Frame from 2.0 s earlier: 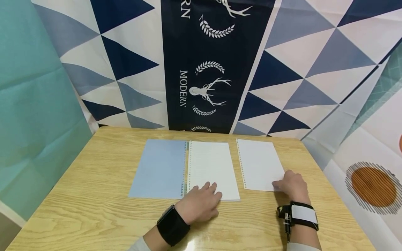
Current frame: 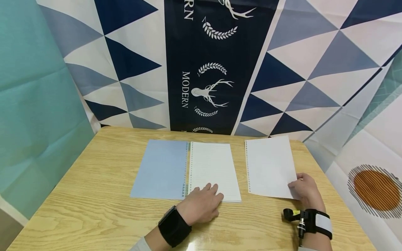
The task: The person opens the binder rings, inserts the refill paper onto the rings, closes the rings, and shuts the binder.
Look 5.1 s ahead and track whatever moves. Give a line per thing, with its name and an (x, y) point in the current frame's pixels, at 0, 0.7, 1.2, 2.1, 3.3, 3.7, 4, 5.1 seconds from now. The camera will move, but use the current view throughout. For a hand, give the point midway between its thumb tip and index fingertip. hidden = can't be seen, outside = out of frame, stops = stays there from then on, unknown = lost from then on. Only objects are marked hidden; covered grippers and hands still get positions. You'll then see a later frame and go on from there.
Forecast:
white hole-punched refill paper: (271, 167) (267, 169) (266, 168) (270, 164) (273, 159) (276, 155) (277, 152) (276, 144)
left hand: (227, 206) (227, 207) (227, 206) (227, 206) (229, 200) (228, 193) (226, 187) (209, 166)
right hand: (298, 181) (294, 179) (295, 177) (296, 171) (301, 168) (304, 165) (305, 162) (306, 155)

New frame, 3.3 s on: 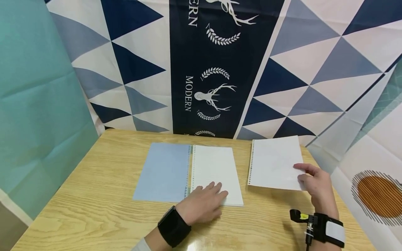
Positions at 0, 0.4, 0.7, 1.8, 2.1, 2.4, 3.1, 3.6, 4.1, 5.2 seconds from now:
white hole-punched refill paper: (276, 162) (278, 159) (279, 156) (279, 148) (277, 148) (272, 146) (259, 144) (251, 144) (241, 147) (234, 148)
left hand: (231, 203) (230, 197) (228, 190) (211, 169) (207, 165) (204, 162) (198, 157) (194, 155) unknown
right hand: (304, 173) (306, 170) (307, 167) (308, 159) (306, 158) (302, 156) (289, 154) (279, 153) (267, 154) (259, 155)

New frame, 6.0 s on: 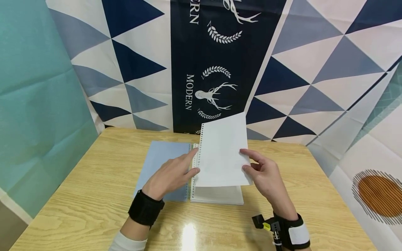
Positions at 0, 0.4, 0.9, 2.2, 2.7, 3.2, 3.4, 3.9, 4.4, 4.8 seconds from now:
white hole-punched refill paper: (224, 152) (222, 152) (221, 153) (221, 158) (219, 159) (216, 160) (215, 161) (215, 165) stops
left hand: (205, 158) (206, 161) (206, 163) (204, 169) (204, 174) (202, 178) (202, 181) (201, 187) stops
right hand: (249, 158) (247, 159) (246, 159) (246, 164) (244, 165) (241, 168) (241, 169) stops

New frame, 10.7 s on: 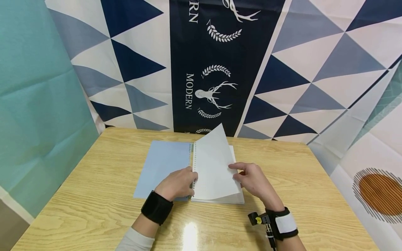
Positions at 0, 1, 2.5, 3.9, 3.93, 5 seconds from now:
right hand: (238, 172) (238, 172) (238, 177) (236, 187) (236, 187) (218, 200)

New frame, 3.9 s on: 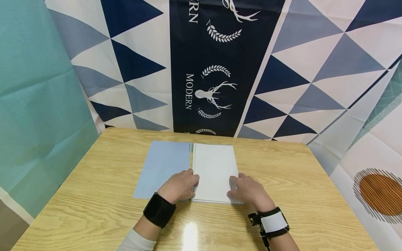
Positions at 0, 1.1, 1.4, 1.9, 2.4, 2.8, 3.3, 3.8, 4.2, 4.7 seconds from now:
left hand: (201, 191) (200, 192) (199, 191) (201, 191) (194, 195) (192, 196) (191, 196) (193, 197) (195, 197) (194, 193)
right hand: (236, 188) (218, 200) (201, 199) (201, 195) stops

